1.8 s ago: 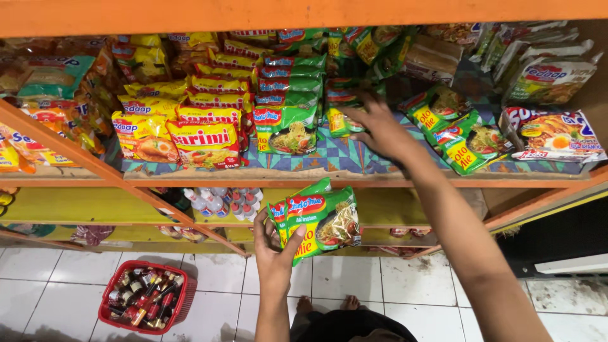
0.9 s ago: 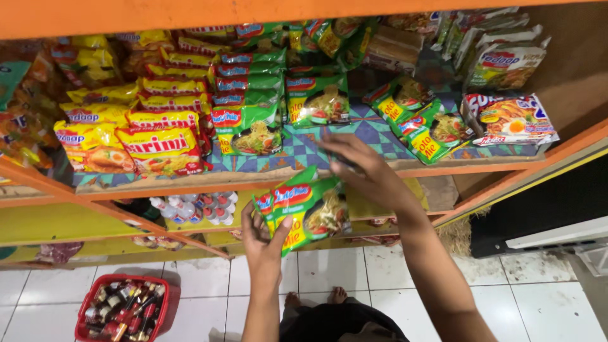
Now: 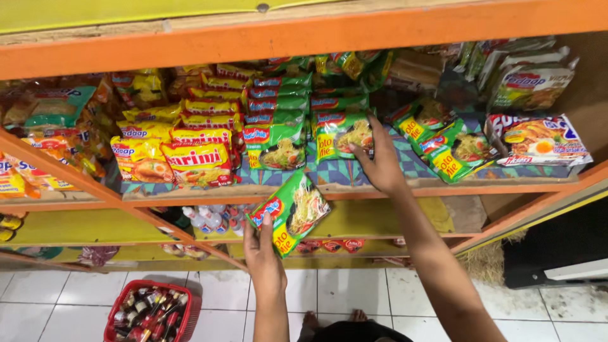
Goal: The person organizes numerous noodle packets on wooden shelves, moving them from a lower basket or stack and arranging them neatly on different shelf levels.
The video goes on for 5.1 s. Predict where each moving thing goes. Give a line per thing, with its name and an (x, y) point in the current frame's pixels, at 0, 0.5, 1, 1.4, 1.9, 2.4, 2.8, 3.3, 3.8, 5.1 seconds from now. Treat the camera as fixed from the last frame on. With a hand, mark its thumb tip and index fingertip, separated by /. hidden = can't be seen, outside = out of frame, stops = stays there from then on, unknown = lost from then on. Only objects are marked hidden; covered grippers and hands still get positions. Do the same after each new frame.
green Indomie Soto Mie noodle packet: (342, 136) (342, 136) (342, 135) (337, 144) (339, 109) (339, 109) (339, 109) (339, 109) (339, 109) hidden
green Indomie Soto Mie noodle packet: (290, 211) (304, 217) (311, 224) (310, 231) (306, 227) (343, 142) (344, 133) (337, 126) (337, 126) hidden
green Indomie Soto Mie noodle packet: (459, 150) (459, 150) (459, 150) (459, 150) (459, 150) (459, 150) (459, 150) (444, 149) (350, 143) (361, 176)
left hand: (265, 219)/(261, 205) (283, 218)/(281, 204) (288, 224)/(289, 211) (288, 231)/(287, 217) (288, 226)/(290, 211) (329, 166)/(329, 121) (317, 154)/(328, 110) (313, 155)/(327, 109) (309, 151)/(320, 104) (324, 161)/(335, 121)
right hand: (351, 145)/(371, 113) (343, 156)/(344, 131) (343, 153)/(345, 127) (341, 159)/(357, 132) (329, 230)/(340, 181) (346, 156)/(372, 115) (345, 148)/(369, 113) (420, 170)/(442, 144) (354, 151)/(363, 139) (340, 170)/(359, 126)

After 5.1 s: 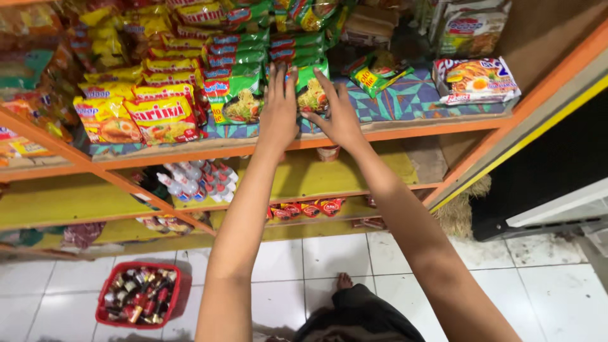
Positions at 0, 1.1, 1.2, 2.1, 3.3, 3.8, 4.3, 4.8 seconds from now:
green Indomie Soto Mie noodle packet: (302, 90) (284, 80) (284, 80) (284, 80) hidden hidden hidden hidden
green Indomie Soto Mie noodle packet: (377, 72) (369, 73) (370, 67) (298, 95) (292, 87) (290, 94) stops
left hand: (289, 112)/(294, 68) (283, 115)/(291, 66) (287, 115)/(289, 67) (298, 121)/(262, 77) (286, 106)/(255, 61) (358, 116)/(353, 62) (458, 84)/(423, 65) (412, 101)/(428, 60)
right hand: (304, 119)/(318, 72) (361, 90)/(378, 68) (366, 78)/(379, 63) (303, 112)/(326, 64) (299, 104)/(326, 59) (384, 105)/(423, 63) (478, 107)/(491, 94) (466, 99)/(506, 72)

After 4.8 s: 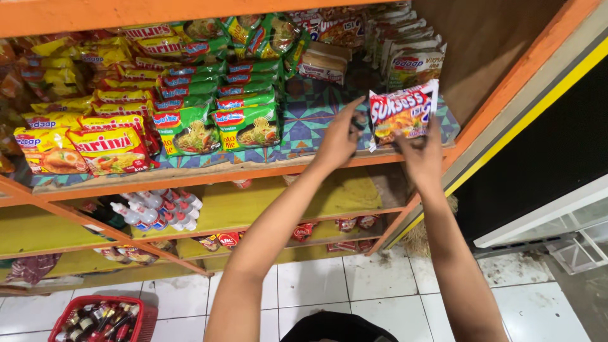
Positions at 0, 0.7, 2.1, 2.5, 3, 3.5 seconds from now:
white and red Sukses's noodle packets: (404, 114) (342, 129) (315, 113) (308, 119) (312, 119) (307, 111)
left hand: (354, 136)/(363, 99) (333, 140)/(320, 110) (289, 154)/(283, 118) (251, 147)/(247, 115) (252, 148)/(245, 116) (255, 154)/(239, 118)
right hand: (397, 134)/(430, 111) (356, 136)/(369, 121) (309, 128)/(330, 111) (308, 125)/(316, 114) (314, 122)/(321, 105) (302, 132)/(326, 103)

